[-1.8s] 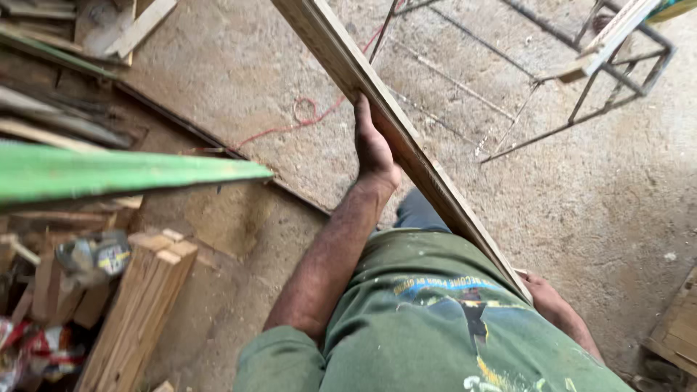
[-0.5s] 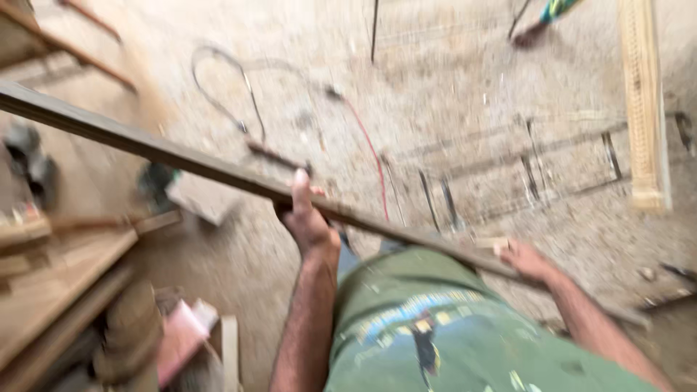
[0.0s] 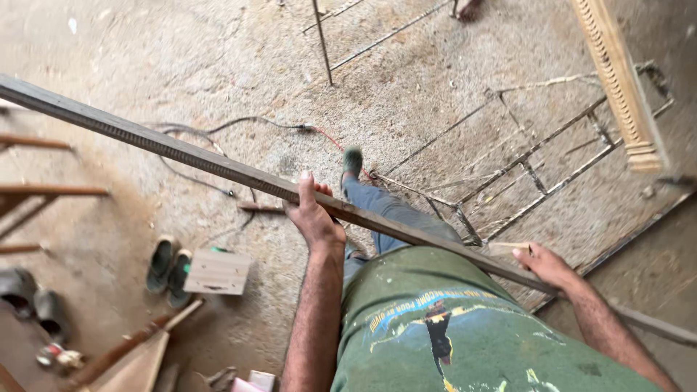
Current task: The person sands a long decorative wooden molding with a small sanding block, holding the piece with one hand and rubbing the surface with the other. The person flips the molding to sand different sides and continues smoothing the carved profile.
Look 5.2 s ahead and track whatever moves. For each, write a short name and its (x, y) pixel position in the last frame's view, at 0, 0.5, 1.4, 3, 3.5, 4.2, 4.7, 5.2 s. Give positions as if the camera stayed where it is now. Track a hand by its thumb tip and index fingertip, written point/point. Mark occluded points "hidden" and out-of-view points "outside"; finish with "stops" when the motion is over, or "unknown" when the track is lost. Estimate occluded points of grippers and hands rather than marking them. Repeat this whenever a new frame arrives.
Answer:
long carved wooden molding: (281, 188) (306, 161) (357, 99) (341, 88) (340, 89) (312, 77) (364, 119) (411, 20)
small flat sanding block: (510, 247) (510, 227) (575, 251) hidden hidden outside (531, 221) (516, 159)
left hand: (307, 180)/(302, 187) (290, 137)/(288, 140) (332, 61)/(338, 73) (349, 79)/(322, 92) (350, 81)/(324, 92) (327, 72)/(302, 85) (388, 104)/(344, 111) (418, 50)/(408, 7)
right hand: (515, 254)/(520, 259) (521, 240)/(520, 243) (575, 255)/(580, 262) unknown

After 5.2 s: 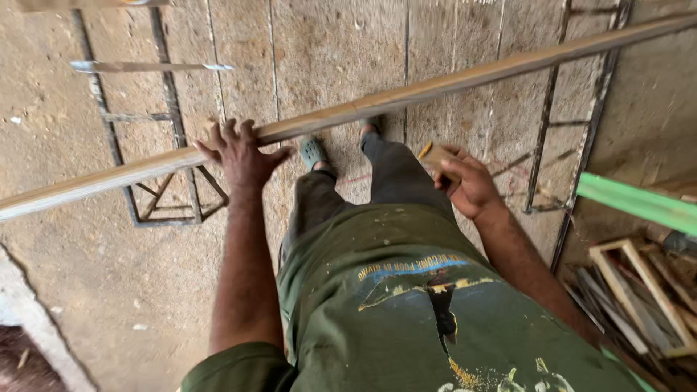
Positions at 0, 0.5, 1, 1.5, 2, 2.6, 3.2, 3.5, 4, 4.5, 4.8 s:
long carved wooden molding: (267, 134) (274, 141) (283, 144) stops
small flat sanding block: (438, 157) (443, 138) (416, 129) (416, 125) (414, 128) (407, 132) (397, 136) (393, 137) (391, 143) (429, 117) (404, 124)
left hand: (291, 148)/(256, 126) (270, 150)/(258, 141) (277, 153)/(265, 143) stops
right hand: (448, 157)/(443, 143) (444, 142)/(443, 130) (414, 139)/(415, 121) (413, 139)/(413, 121) (414, 139)/(415, 122) (405, 143)/(405, 124) (397, 144)/(396, 127) (394, 144)/(392, 128) (395, 144)/(395, 131) (426, 121)/(434, 114) (403, 129)/(413, 121)

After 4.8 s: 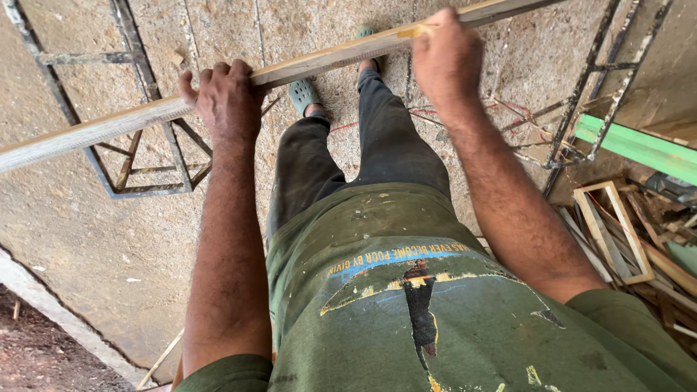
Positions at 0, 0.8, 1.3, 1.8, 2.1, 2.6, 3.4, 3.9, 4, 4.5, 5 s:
small flat sanding block: (423, 30) (467, 48) (451, 44) (462, 48) (472, 53) (479, 38) (478, 43) (478, 45) (498, 29) (450, 36) (376, 46)
left hand: (264, 85)/(247, 77) (261, 88)/(245, 77) (260, 90)/(244, 81) (258, 92)/(243, 83) (256, 96)/(242, 85) (256, 98)/(242, 86) (257, 99)/(242, 90) (255, 100)/(244, 89) (253, 99)/(242, 89) (259, 99)/(244, 87) (258, 95)/(243, 86)
right hand: (420, 38)/(435, 24) (462, 48)/(467, 28) (450, 52)/(453, 32) (458, 51)/(462, 30) (469, 56)/(473, 35) (479, 44)/(481, 24) (475, 49)/(478, 29) (478, 45)/(480, 31) (488, 37)/(495, 22) (441, 45)/(454, 30) (374, 54)/(382, 44)

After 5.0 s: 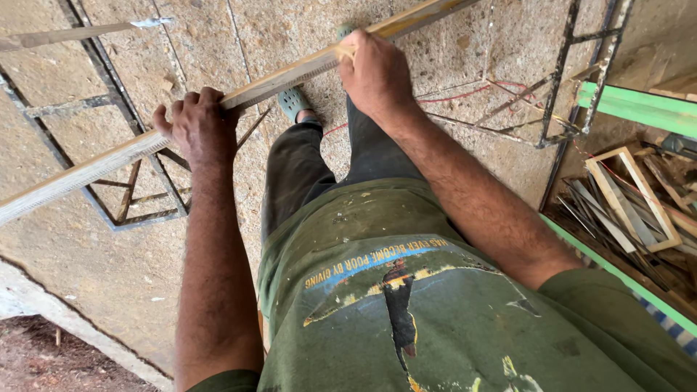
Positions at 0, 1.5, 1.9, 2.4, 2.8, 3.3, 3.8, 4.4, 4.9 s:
long carved wooden molding: (244, 96) (243, 100) (245, 99) (246, 96) (247, 97) (235, 98) (235, 95) (309, 62) (258, 83)
small flat sanding block: (345, 50) (405, 51) (435, 37) (450, 26) (417, 30) (330, 99) (348, 101) (440, 83) (455, 82)
left hand: (237, 111)/(221, 103) (238, 111)/(220, 103) (239, 112)/(221, 100) (240, 109)/(222, 100) (237, 109)/(222, 103) (232, 108)/(216, 104) (229, 101)/(209, 84) (307, 80)/(293, 46) (256, 108)/(243, 96)
right hand: (345, 58)/(351, 47) (396, 56)/(398, 43) (432, 49)/(437, 24) (442, 35)/(449, 18) (413, 38)/(419, 24) (329, 102)/(327, 92) (349, 102)/(344, 86) (448, 92)/(446, 75) (455, 88)/(455, 72)

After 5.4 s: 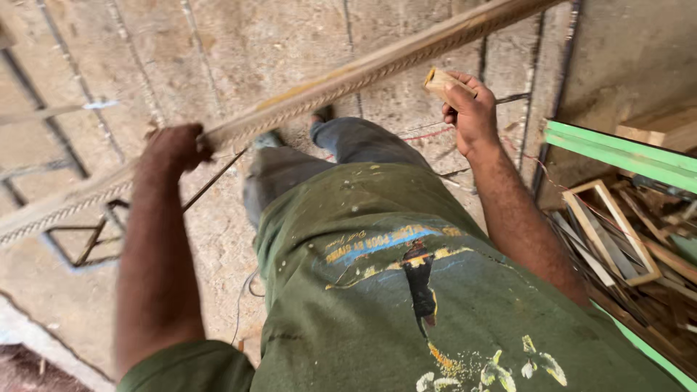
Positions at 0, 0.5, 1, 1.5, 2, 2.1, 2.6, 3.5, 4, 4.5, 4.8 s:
long carved wooden molding: (240, 128) (244, 170) (233, 202) (231, 199) (260, 172) (260, 176) (273, 182) (278, 183) stops
small flat sanding block: (444, 84) (450, 138) (355, 186) (352, 173) (218, 139) (213, 147) stops
left hand: (213, 156)/(207, 146) (209, 202)/(207, 180) (358, 209)/(353, 199) (359, 196)/(346, 194) (237, 146)/(226, 145) (226, 146)/(216, 146) (225, 150)/(209, 151) (229, 149)/(216, 155) (227, 154)/(219, 160) (225, 150)/(216, 154) (226, 149)/(217, 154)
right hand: (450, 89)/(449, 78) (456, 141)/(456, 130) (368, 192)/(367, 182) (353, 182)/(351, 152) (415, 123)/(406, 121) (413, 126)/(401, 127) (407, 137)/(382, 146) (401, 141)/(378, 155) (410, 141)/(387, 153) (435, 132)/(416, 144) (433, 137)/(412, 143)

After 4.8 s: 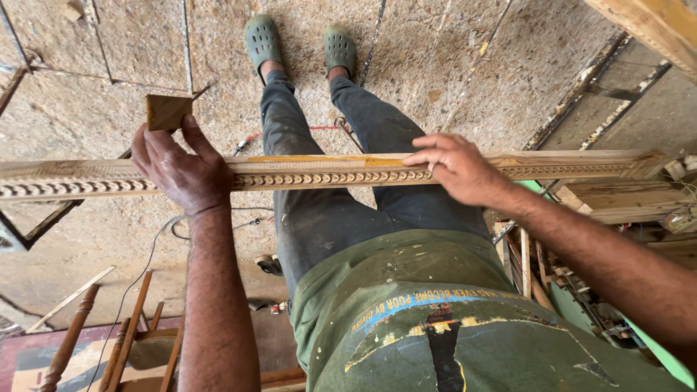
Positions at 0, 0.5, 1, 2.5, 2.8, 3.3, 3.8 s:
long carved wooden molding: (251, 174) (251, 173) (253, 168) (262, 163) (262, 163) (262, 163) (276, 165)
small flat sanding block: (168, 112) (166, 112) (176, 105) (309, 114) (412, 135) (351, 115) (215, 117)
left hand: (184, 116)/(169, 119) (184, 119)/(167, 117) (189, 111)/(175, 118) (321, 134)/(312, 123) (412, 158)/(403, 149) (355, 139)/(344, 125) (228, 118)/(211, 117)
right hand: (435, 163)/(412, 162) (463, 171)/(444, 159) (429, 176)/(413, 159) (467, 147)/(467, 125) (416, 149)/(429, 113) (460, 132)/(458, 122) (455, 172)/(437, 149)

